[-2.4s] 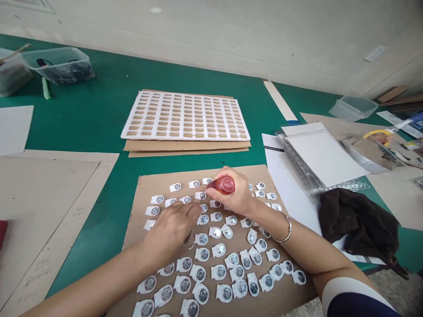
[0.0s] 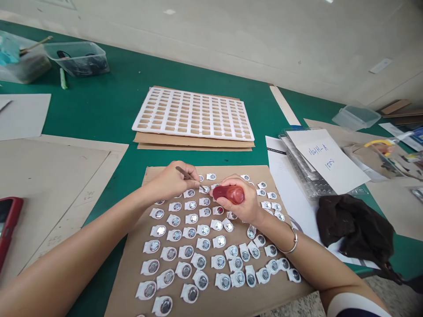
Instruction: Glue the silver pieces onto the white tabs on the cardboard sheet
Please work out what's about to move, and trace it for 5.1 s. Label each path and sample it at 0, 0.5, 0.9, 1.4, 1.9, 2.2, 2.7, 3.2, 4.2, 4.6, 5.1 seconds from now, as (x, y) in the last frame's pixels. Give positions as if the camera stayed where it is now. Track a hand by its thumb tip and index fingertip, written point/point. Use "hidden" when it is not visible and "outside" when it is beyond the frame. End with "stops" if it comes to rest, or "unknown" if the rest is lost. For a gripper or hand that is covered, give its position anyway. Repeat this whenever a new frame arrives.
red squeeze glue bottle: (228, 194) (228, 192) (231, 189) (233, 188) (233, 188) (233, 188) (234, 187) (233, 188) (233, 189) (258, 168) (246, 176)
metal tweezers: (188, 177) (188, 175) (188, 175) (188, 177) (188, 177) (187, 176) (188, 177) (188, 177) (187, 177) (186, 193) (189, 231)
left hand: (191, 186)/(187, 188) (191, 186)/(188, 187) (191, 186)/(188, 187) (191, 187)/(187, 188) (191, 186)/(187, 188) (191, 187)/(187, 189) (193, 186)/(188, 189) (192, 186)/(187, 188) (191, 187)/(188, 189) (191, 198)/(189, 201) (185, 224)/(194, 219)
right hand: (205, 204)/(210, 189) (205, 203)/(210, 188) (208, 196)/(212, 186) (209, 194)/(214, 185) (209, 193)/(213, 185) (210, 193)/(214, 185) (209, 193)/(214, 184) (209, 193)/(214, 184) (209, 196)/(214, 186) (255, 159)/(242, 160) (228, 171)/(228, 168)

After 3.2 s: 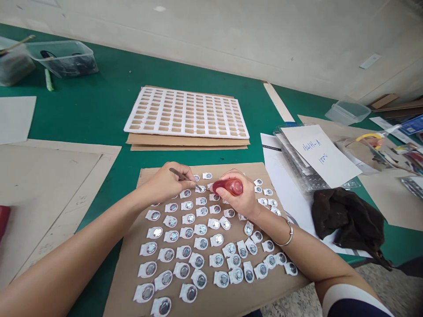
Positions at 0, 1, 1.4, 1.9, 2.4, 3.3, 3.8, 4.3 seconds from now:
red squeeze glue bottle: (228, 186) (228, 187) (252, 165) (240, 174) (228, 181) (217, 189) stops
metal tweezers: (182, 177) (182, 177) (181, 193) (185, 232) (189, 243) hidden hidden hidden
left hand: (187, 186)/(183, 189) (186, 187)/(183, 189) (186, 198)/(184, 201) (181, 225)/(189, 219) (178, 229)/(188, 231) (183, 238)/(190, 234) stops
right hand: (205, 192)/(210, 183) (204, 195)/(210, 185) (249, 156)/(236, 158) (222, 170)/(222, 167) (203, 188)/(210, 178) (190, 202)/(196, 191) stops

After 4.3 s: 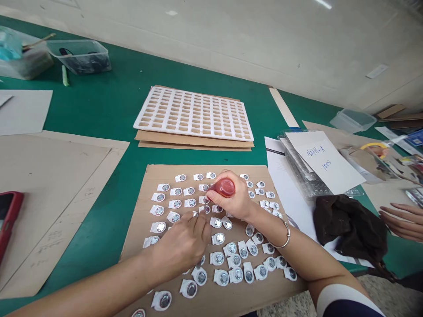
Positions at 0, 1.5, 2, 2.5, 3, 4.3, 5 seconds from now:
red squeeze glue bottle: (223, 188) (226, 187) (227, 188) (246, 178) (236, 205) (234, 203) (235, 200)
metal tweezers: hidden hidden hidden (195, 203) (194, 186) stops
left hand: (184, 233)/(193, 231) (184, 231)/(194, 228) (184, 229)/(193, 229) (190, 207)/(188, 215) (192, 200)/(189, 202) stops
right hand: (195, 197)/(202, 188) (199, 195)/(207, 185) (199, 196)/(207, 187) (220, 184)/(225, 167) (213, 215)/(216, 199) (209, 213)/(213, 199) (210, 207)/(214, 196)

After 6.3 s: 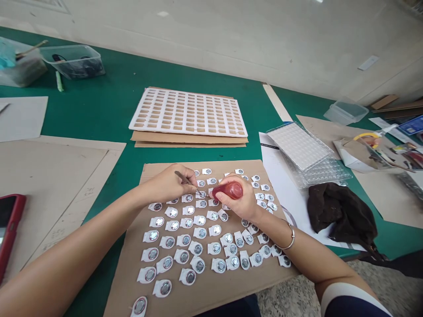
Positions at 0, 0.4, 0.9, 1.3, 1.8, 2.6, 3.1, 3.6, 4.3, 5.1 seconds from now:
red squeeze glue bottle: (228, 190) (229, 189) (229, 190) (228, 190) (252, 170) (287, 176) (273, 162) (243, 146) (214, 154) (205, 163)
metal tweezers: (185, 180) (185, 180) (185, 180) (184, 179) (182, 180) (108, 198) (103, 184) (189, 205) (186, 220) (191, 208)
cardboard sheet with white tabs: (204, 222) (204, 222) (204, 222) (204, 222) (204, 222) (207, 223) (199, 208) stops
left hand: (186, 193)/(184, 194) (186, 193)/(184, 194) (186, 192)/(184, 193) (186, 192)/(184, 194) (186, 191)/(183, 192) (118, 195)/(117, 193) (113, 179)/(109, 181) (181, 202)/(187, 197) (172, 213)/(185, 203) (172, 218)/(182, 220)
right hand: (205, 197)/(208, 188) (205, 195)/(210, 187) (205, 196)/(209, 187) (204, 196)/(209, 186) (239, 167)/(235, 165) (280, 168)/(279, 171) (268, 155)/(268, 159) (240, 129)/(223, 137) (199, 148)/(196, 154) (182, 167)/(186, 166)

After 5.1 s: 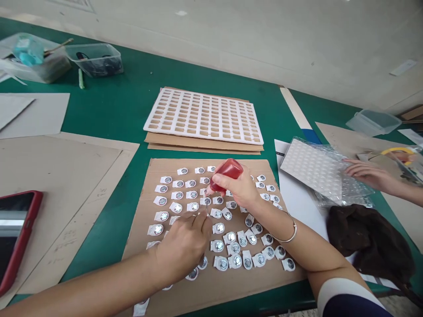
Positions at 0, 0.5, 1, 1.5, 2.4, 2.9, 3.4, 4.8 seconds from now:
red squeeze glue bottle: (225, 175) (218, 185) (217, 185) (217, 186) (218, 184) (219, 183) (219, 183) (222, 184)
left hand: (184, 232)/(194, 234) (188, 233)/(195, 232) (188, 237)/(195, 231) (188, 235)/(195, 230) (188, 234)/(196, 227) (187, 234)/(196, 227) (187, 235)/(197, 225) (188, 231)/(196, 232)
right hand: (200, 178)/(203, 177) (187, 199)/(195, 190) (188, 199)/(195, 191) (188, 198)/(195, 191) (189, 195)/(197, 191) (190, 193)/(198, 189) (190, 193)/(198, 189) (193, 192)/(203, 188)

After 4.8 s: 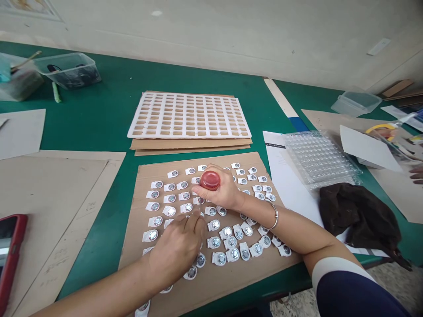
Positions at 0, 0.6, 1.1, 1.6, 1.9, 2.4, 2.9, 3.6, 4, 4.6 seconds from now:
red squeeze glue bottle: (210, 180) (210, 183) (229, 158) (228, 196) (225, 196) (223, 197) (225, 196) (226, 190) stops
metal tweezers: hidden (195, 242) (187, 206) (186, 199) stops
left hand: (180, 231)/(190, 231) (178, 232)/(186, 232) (181, 210)/(182, 217) (181, 205)/(180, 213) stops
right hand: (181, 192)/(191, 187) (183, 195)/(191, 190) (196, 175)/(202, 154) (202, 211)/(204, 193) (201, 211)/(204, 195) (199, 211)/(202, 196) (199, 210)/(203, 196) (202, 199)/(205, 192) stops

